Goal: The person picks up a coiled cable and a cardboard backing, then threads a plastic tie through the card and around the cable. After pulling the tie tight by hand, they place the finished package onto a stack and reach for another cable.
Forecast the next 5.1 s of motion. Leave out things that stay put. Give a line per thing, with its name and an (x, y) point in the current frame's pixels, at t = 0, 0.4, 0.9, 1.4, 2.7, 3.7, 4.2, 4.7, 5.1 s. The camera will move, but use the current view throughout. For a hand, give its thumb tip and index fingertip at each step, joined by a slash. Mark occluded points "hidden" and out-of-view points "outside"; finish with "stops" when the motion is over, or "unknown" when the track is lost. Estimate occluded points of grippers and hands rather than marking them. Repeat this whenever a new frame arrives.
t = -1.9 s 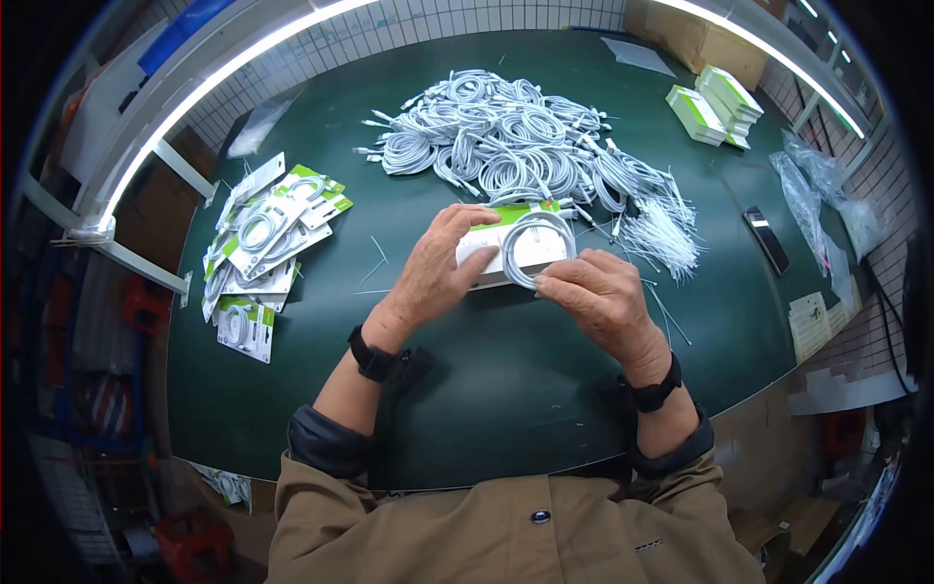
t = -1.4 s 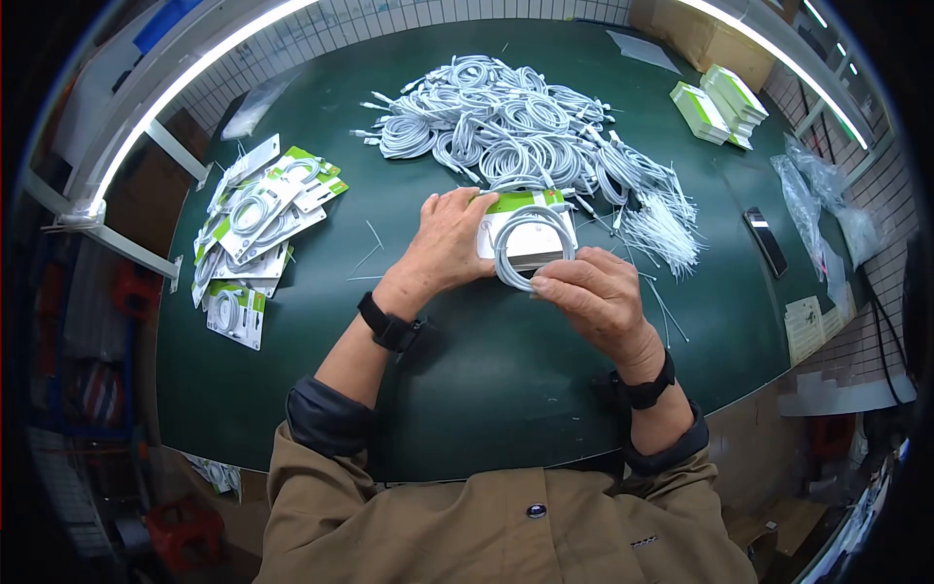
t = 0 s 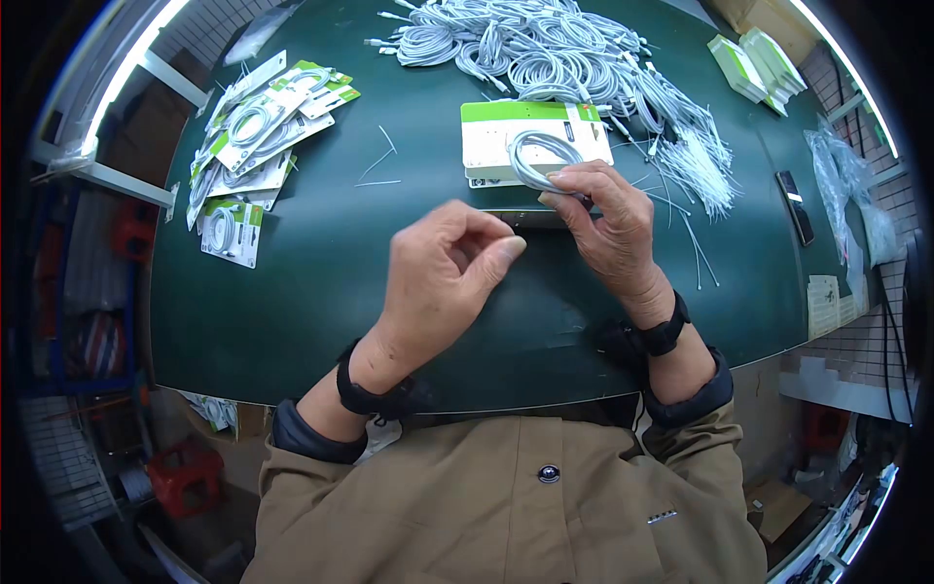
coiled white USB cable: (546, 162) (501, 209) (526, 181) (513, 187) (508, 201) (501, 197) (486, 183) (456, 165) (463, 168)
green and white backing card: (520, 218) (479, 246) (511, 198) (496, 198) (501, 216) (495, 209) (493, 196) (474, 179) (480, 180)
white plastic zip tie: hidden hidden hidden hidden hidden hidden hidden (643, 199) (666, 221)
left hand: (509, 242)/(502, 236) (475, 253)/(493, 239) (514, 224)/(528, 207) (500, 203)/(519, 197) (495, 195)/(505, 198) (490, 197)/(494, 189) (475, 185)/(472, 171) (445, 168)/(441, 158) (454, 170)/(447, 159)
right hand: (548, 196)/(554, 181) (518, 252)/(516, 238) (539, 232)/(540, 212) (529, 239)/(525, 215) (520, 242)/(516, 231) (515, 240)/(510, 227) (567, 197)/(568, 176) (657, 210)/(664, 205) (662, 211)/(669, 214)

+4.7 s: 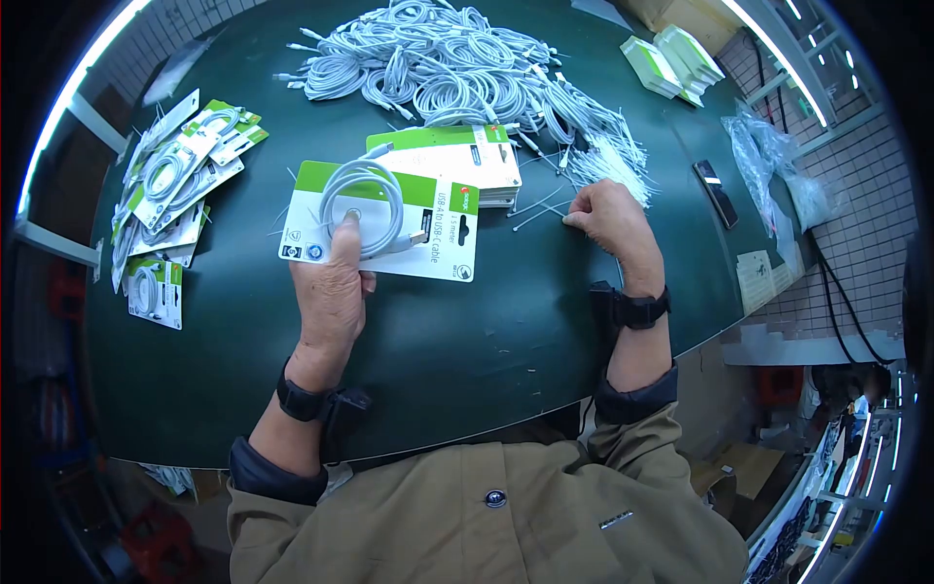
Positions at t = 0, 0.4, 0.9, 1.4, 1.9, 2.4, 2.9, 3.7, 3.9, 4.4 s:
coiled white USB cable: (362, 207) (370, 211) (384, 220) (452, 287) (484, 332) (579, 360) (581, 378) (580, 377) stops
green and white backing card: (381, 220) (387, 221) (401, 227) (434, 280) (462, 321) (494, 367) (499, 389) stops
white plastic zip tie: (558, 212) (582, 232) (569, 218) (564, 195) (528, 193) (547, 224) (534, 306) (522, 296) (520, 296) (506, 324)
left hand: (351, 213)/(347, 201) (360, 214)/(353, 202) (373, 222)/(361, 207) (428, 303)/(419, 269) (463, 343)/(466, 306) (463, 364)/(482, 343) (470, 390)/(486, 367) (467, 387)/(483, 363) (467, 386)/(483, 362) (475, 373)/(489, 348)
right hand: (572, 221)/(579, 215) (577, 223)/(585, 224) (570, 202)/(562, 197) (556, 193)/(552, 178) (531, 196)/(527, 197) (522, 246)/(524, 227) (502, 333)/(505, 312) (484, 324)/(497, 309) (483, 324)/(496, 311) (491, 344)/(492, 333)

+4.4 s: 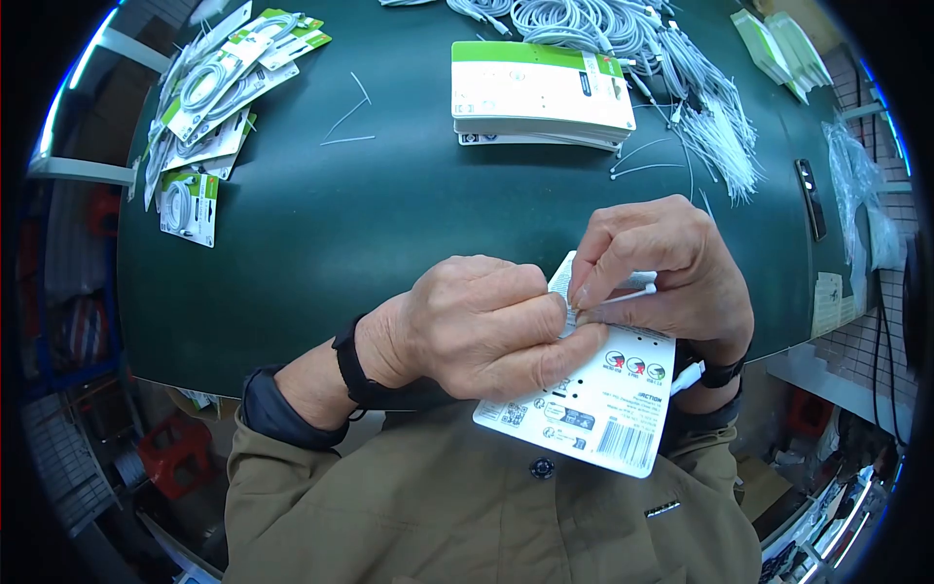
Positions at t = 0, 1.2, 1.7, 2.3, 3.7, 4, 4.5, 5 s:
coiled white USB cable: (683, 378) (497, 91) (513, 110) (513, 111) (518, 88) (525, 97) (522, 93) (517, 92)
green and white backing card: (584, 371) (502, 95) (509, 110) (511, 109) (501, 93) (510, 93) stops
white plastic zip tie: (613, 299) (509, 188) (513, 207) (516, 205) (511, 182) (511, 210) (515, 218) (516, 230)
left hand: (558, 348)/(587, 326) (478, 99)/(477, 98) (503, 113)/(495, 109) (499, 122)/(493, 105) (489, 116)/(492, 100) (494, 111)/(497, 96) (491, 110)/(487, 91) (488, 109)/(487, 90)
right hand: (587, 319)/(595, 309) (522, 250)/(527, 228) (559, 187)/(569, 177) (538, 200)/(541, 188) (508, 178)/(515, 168) (520, 193)/(512, 176) (517, 212)/(514, 203) (505, 229)/(517, 225)

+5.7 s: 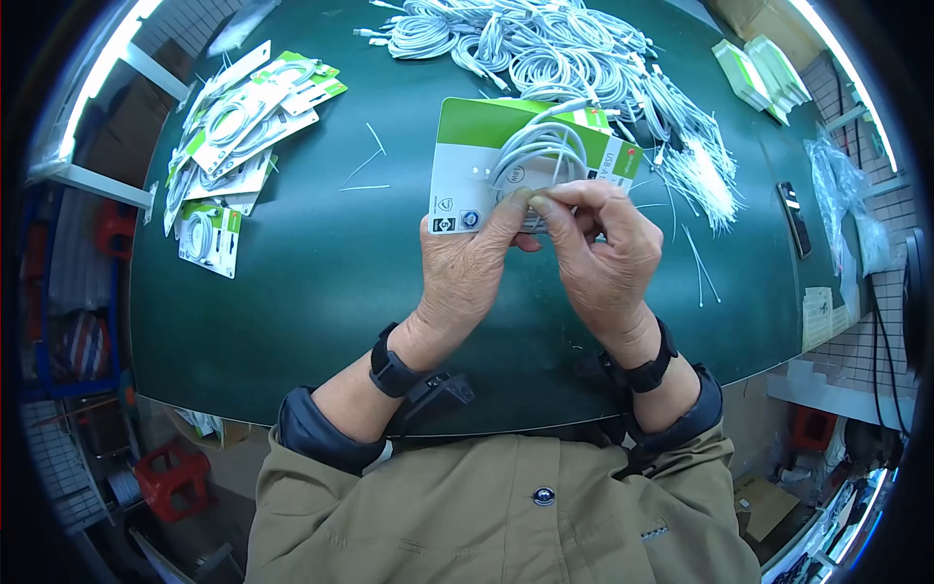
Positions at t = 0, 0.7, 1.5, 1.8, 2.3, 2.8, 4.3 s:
coiled white USB cable: (540, 169) (535, 165) (527, 165) (530, 165) (527, 167) (542, 166) (569, 205)
green and white backing card: (533, 171) (528, 165) (516, 159) (517, 159) (518, 161) (528, 167) (567, 194)
white plastic zip tie: (537, 207) (532, 204) (530, 237) (533, 235) (532, 237) (533, 240) (540, 258)
left hand: (521, 192)/(524, 171) (519, 186)/(516, 166) (508, 182)/(505, 166) (510, 185)/(507, 169) (510, 185)/(507, 169) (521, 195)/(522, 181) (541, 217)/(539, 180)
right hand: (541, 208)/(555, 192) (552, 215)/(540, 190) (542, 235)/(540, 226) (550, 227)/(543, 219) (548, 230)/(541, 222) (541, 220)/(543, 211) (595, 245)/(582, 230)

